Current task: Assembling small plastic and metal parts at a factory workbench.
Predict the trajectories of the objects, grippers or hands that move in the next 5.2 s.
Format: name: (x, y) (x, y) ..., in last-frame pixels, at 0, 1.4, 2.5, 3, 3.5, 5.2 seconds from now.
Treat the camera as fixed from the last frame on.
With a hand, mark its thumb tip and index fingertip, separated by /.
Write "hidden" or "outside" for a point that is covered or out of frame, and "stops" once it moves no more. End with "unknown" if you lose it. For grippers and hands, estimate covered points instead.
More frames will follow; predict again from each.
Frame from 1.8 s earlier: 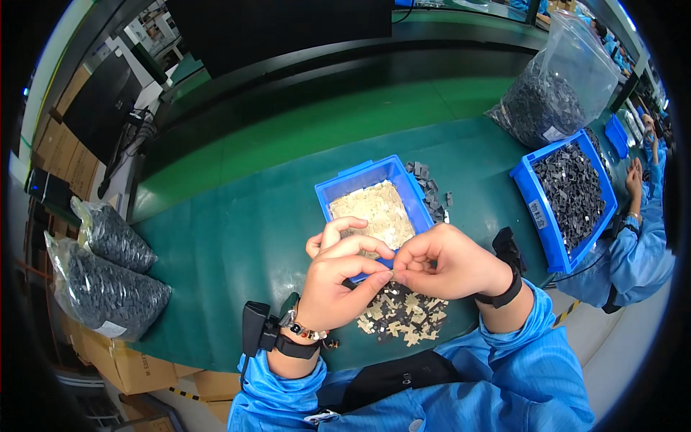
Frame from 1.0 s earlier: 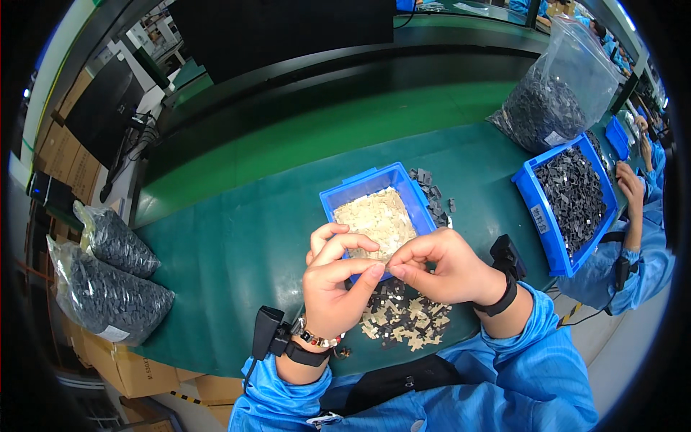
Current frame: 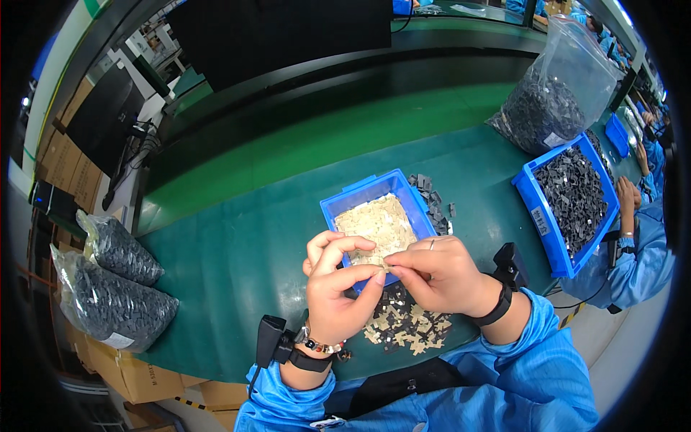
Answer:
small black adhesive flex strip with tan backing: (385, 267) (386, 263) (389, 267) (389, 263) (389, 264) (375, 258)
left hand: (381, 278)/(382, 274) (376, 271)/(374, 270) (385, 273)/(382, 272) (381, 270)/(378, 267) (382, 274)/(386, 268) (364, 267)/(364, 269)

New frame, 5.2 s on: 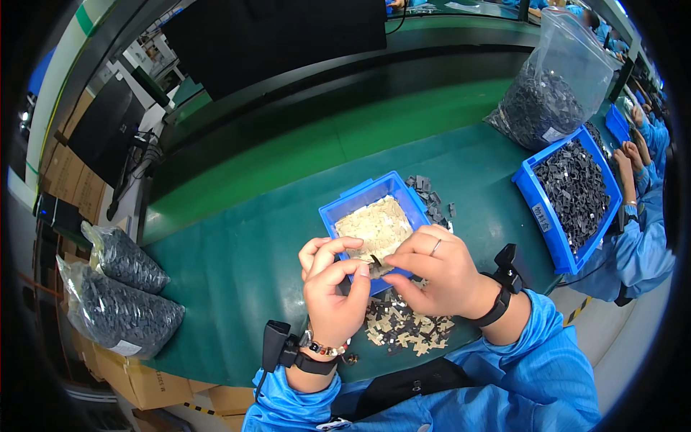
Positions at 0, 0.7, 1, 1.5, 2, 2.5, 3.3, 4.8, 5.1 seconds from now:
small black adhesive flex strip with tan backing: (376, 260) (449, 180) (439, 177) (396, 247) (391, 261) (391, 260) (390, 261) (388, 283) hidden
small dark gray plastic housing: hidden hidden hidden (383, 266) (381, 267) (382, 268) (383, 268) (388, 284) (430, 236)
left hand: (366, 270)/(366, 271) (355, 263)/(355, 252) (361, 264)/(361, 252) (382, 273)/(380, 262) (362, 271)/(376, 265) (364, 271)/(376, 266) (365, 272)/(378, 266) (379, 284)/(373, 288) (365, 281)/(356, 272)
right hand: (391, 275)/(388, 264) (467, 200)/(459, 181) (460, 202)/(448, 181) (396, 266)/(397, 251) (394, 270)/(391, 270) (391, 271)/(389, 270) (392, 273)/(389, 270) (381, 294)/(376, 274) (441, 234)/(430, 255)

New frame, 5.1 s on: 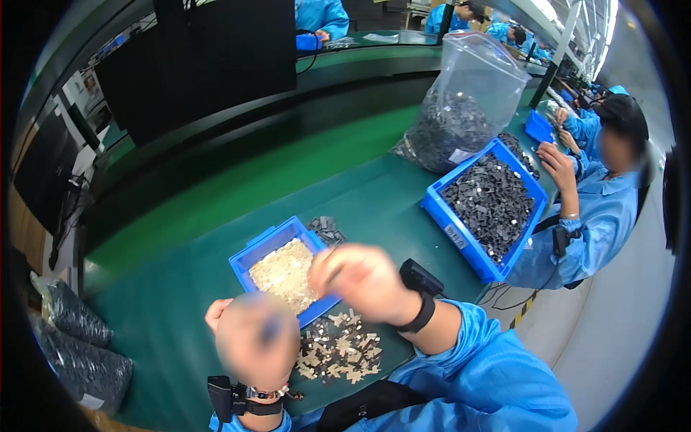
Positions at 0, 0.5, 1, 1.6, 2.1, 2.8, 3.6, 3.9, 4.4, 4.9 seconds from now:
small black adhesive flex strip with tan backing: hidden hidden hidden hidden hidden (308, 320) (302, 303) (302, 303) (284, 298) (304, 304)
left hand: (286, 321)/(274, 314) (267, 300)/(263, 291) (274, 299)/(269, 287) (278, 297)/(274, 286) (275, 296)/(271, 287) (303, 325)/(304, 321) (297, 314)/(302, 313) (299, 316)/(304, 314) (278, 303)/(275, 304) (297, 310)/(296, 309)
right hand: (342, 272)/(337, 292) (367, 255)/(376, 288) (338, 354)/(325, 342) (334, 343)/(340, 338) (342, 340)/(341, 336) (321, 325)/(313, 321) (315, 312)/(310, 307) (315, 314)/(314, 309) (320, 300)/(321, 297) (319, 313)/(309, 307)

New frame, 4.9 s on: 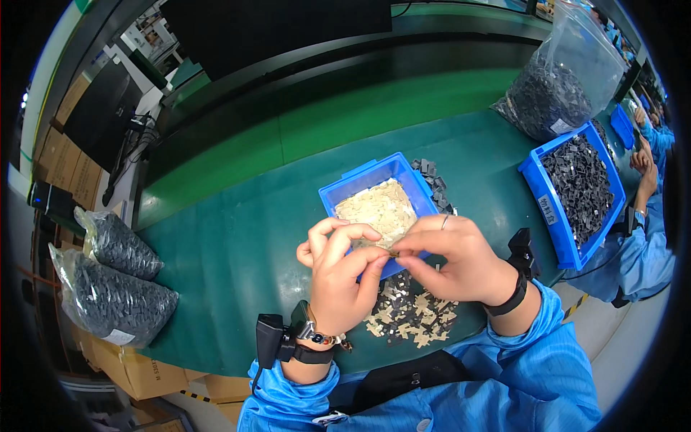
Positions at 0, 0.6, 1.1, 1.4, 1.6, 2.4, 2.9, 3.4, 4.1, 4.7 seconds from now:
small black adhesive flex strip with tan backing: (391, 252) (394, 255) (394, 255) (392, 252) (391, 252) (375, 249) (384, 253) (387, 262) (340, 188) (346, 188)
left hand: (381, 258)/(380, 257) (386, 261)/(387, 258) (384, 261)/(382, 257) (386, 262)/(386, 258) (385, 260)/(386, 258) (360, 253)/(364, 250) (375, 255)/(378, 257) (378, 258)/(377, 259) (351, 241)/(344, 203) (354, 244)/(348, 202)
right hand: (406, 265)/(398, 255) (409, 261)/(406, 258) (406, 261)/(406, 259) (405, 261)/(403, 259) (405, 261)/(403, 259) (409, 253)/(407, 250) (406, 257)/(399, 252) (403, 269)/(406, 261) (408, 314)/(402, 299) (415, 296)/(414, 293)

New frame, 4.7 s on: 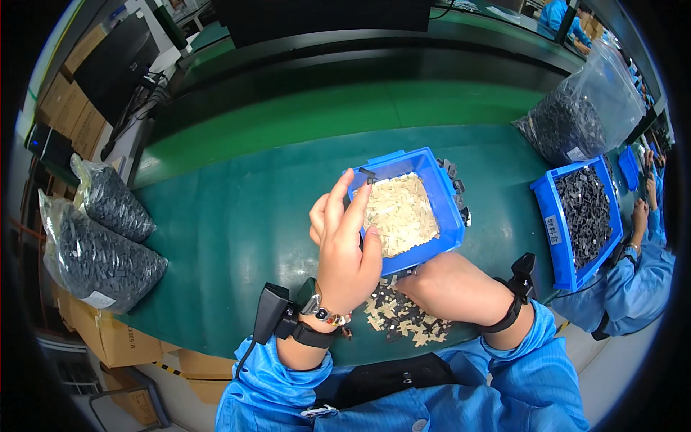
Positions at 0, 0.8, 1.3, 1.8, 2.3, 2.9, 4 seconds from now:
small black adhesive flex strip with tan backing: (368, 174) (376, 184) (409, 242) (413, 241) (461, 166) (440, 207) (405, 243)
left hand: (366, 232)/(368, 188) (375, 234)/(376, 201) (397, 247)/(396, 245) (399, 250)/(402, 242) (374, 237)/(379, 209) (405, 253)/(407, 234) (393, 248)/(396, 245)
right hand: (417, 294)/(416, 291) (431, 235)/(423, 229) (423, 238)/(423, 224) (421, 244)/(424, 238) (465, 184)/(466, 168) (423, 249)/(440, 204) (415, 254)/(413, 253)

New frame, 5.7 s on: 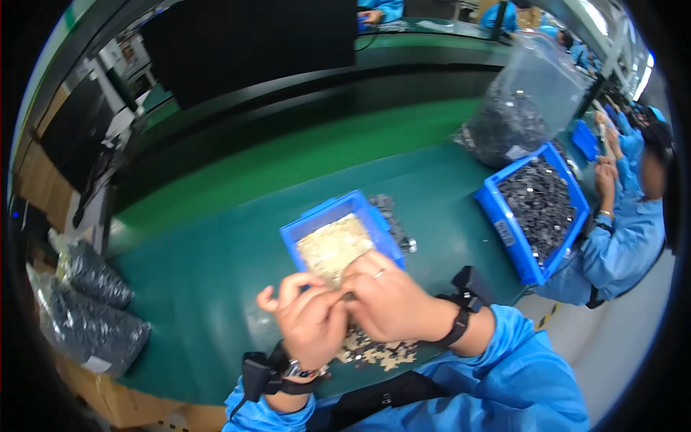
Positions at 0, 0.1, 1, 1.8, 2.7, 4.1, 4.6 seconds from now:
small black adhesive flex strip with tan backing: (349, 296) (337, 304) hidden hidden hidden hidden hidden
small dark gray plastic housing: (349, 297) (336, 305) hidden hidden hidden hidden hidden
left hand: (342, 301)/(342, 300) (341, 302)/(331, 310) (298, 274)/(303, 252) (295, 272)/(301, 253) (337, 276)/(334, 268) (327, 272)/(326, 273) (336, 277)/(333, 275)
right hand: (349, 308)/(347, 289) (344, 313)/(342, 297) (391, 324)/(388, 314) (390, 323)/(391, 323) (354, 262)/(347, 257) (362, 256)/(357, 253) (353, 276)/(351, 274)

